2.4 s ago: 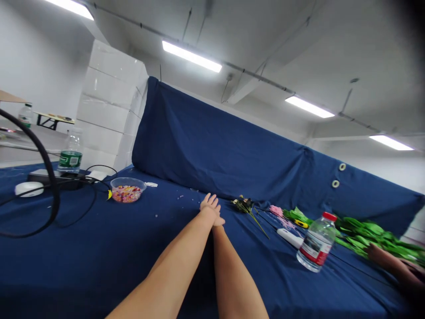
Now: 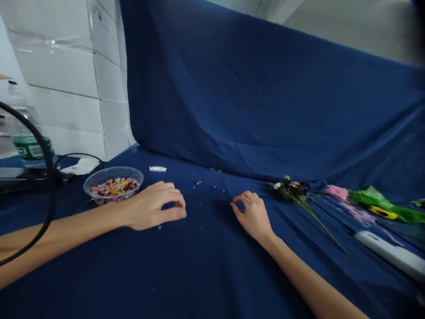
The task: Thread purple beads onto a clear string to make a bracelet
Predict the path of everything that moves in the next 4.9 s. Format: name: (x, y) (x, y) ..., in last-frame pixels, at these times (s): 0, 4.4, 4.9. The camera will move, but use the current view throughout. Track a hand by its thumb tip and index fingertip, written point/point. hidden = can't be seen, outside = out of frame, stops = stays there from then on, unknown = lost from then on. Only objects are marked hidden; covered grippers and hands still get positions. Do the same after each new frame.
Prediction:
right hand: (232, 202)/(234, 202) (210, 243)/(203, 251) (213, 246)/(199, 236)

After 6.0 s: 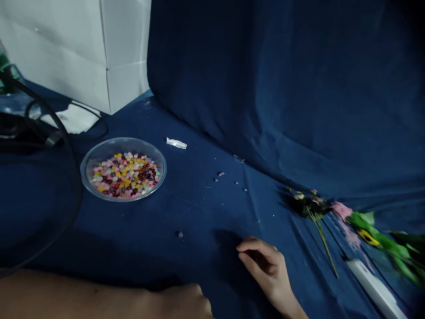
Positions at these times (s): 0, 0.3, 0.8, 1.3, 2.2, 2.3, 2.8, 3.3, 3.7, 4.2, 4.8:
clear string: hidden hidden hidden (218, 268) hidden hidden hidden (216, 317) (221, 299) hidden hidden
left hand: outside outside (215, 293)/(213, 296) (229, 318)/outside outside outside outside outside outside outside outside
right hand: (239, 252)/(237, 251) (249, 235)/(246, 237) (250, 241)/(247, 242) (248, 251)/(245, 251) (239, 308)/(226, 308) (237, 291)/(224, 291) (252, 239)/(253, 236) (260, 238)/(260, 236) (260, 299)/(259, 288) outside (244, 249)/(243, 251)

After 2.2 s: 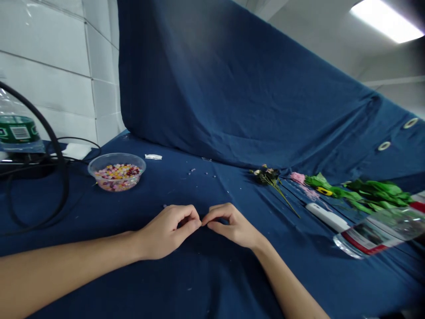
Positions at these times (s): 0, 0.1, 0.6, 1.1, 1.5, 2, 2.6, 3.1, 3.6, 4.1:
purple bead: hidden hidden hidden hidden hidden hidden hidden hidden (268, 290) (249, 273)
clear string: hidden hidden hidden (203, 249) (203, 234) hidden hidden hidden (207, 310) (207, 310)
left hand: (200, 220)/(194, 231) (200, 218)/(193, 230) (199, 246)/(197, 254) (200, 251)/(194, 259) (197, 234)/(191, 243) (197, 228)/(192, 237) (199, 281)/(193, 294) (201, 288)/(200, 290) (223, 283)/(224, 276) (224, 274)/(224, 282)
right hand: (208, 223)/(200, 226) (209, 221)/(200, 223) (221, 199)/(223, 199) (226, 197)/(228, 198) (216, 209)/(218, 209) (216, 245)/(206, 240) (214, 203)/(215, 207) (239, 206)/(239, 209) (264, 288)/(266, 285) (249, 274)/(251, 272)

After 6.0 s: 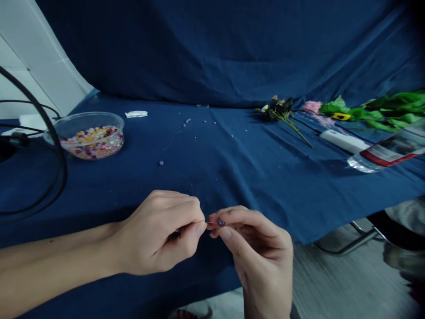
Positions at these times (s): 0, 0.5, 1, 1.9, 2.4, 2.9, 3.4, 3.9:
left hand: (198, 220)/(190, 240) (202, 220)/(196, 238) (202, 223)/(192, 242) (203, 221)/(194, 240) (201, 221)/(193, 242) (202, 221)/(189, 241) (208, 224)/(202, 237) (209, 222)/(197, 239)
right hand: (219, 227)/(222, 221) (215, 227)/(223, 222) (217, 229)/(223, 225) (216, 228)/(223, 224) (216, 227)/(223, 224) (217, 228)/(221, 223) (216, 228)/(216, 223) (214, 227)/(211, 221)

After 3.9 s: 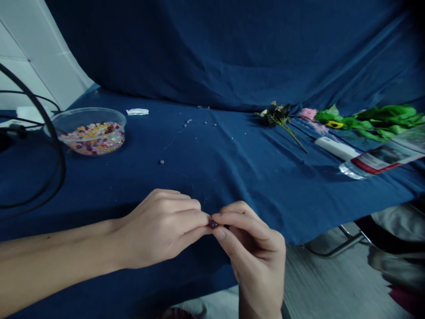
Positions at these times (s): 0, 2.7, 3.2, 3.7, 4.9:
purple bead: (213, 224) hidden (161, 150) stops
left hand: (211, 221)/(197, 237) (189, 177)/(185, 180) (165, 141)/(164, 136) (190, 160)/(209, 168) (201, 216)/(204, 214)

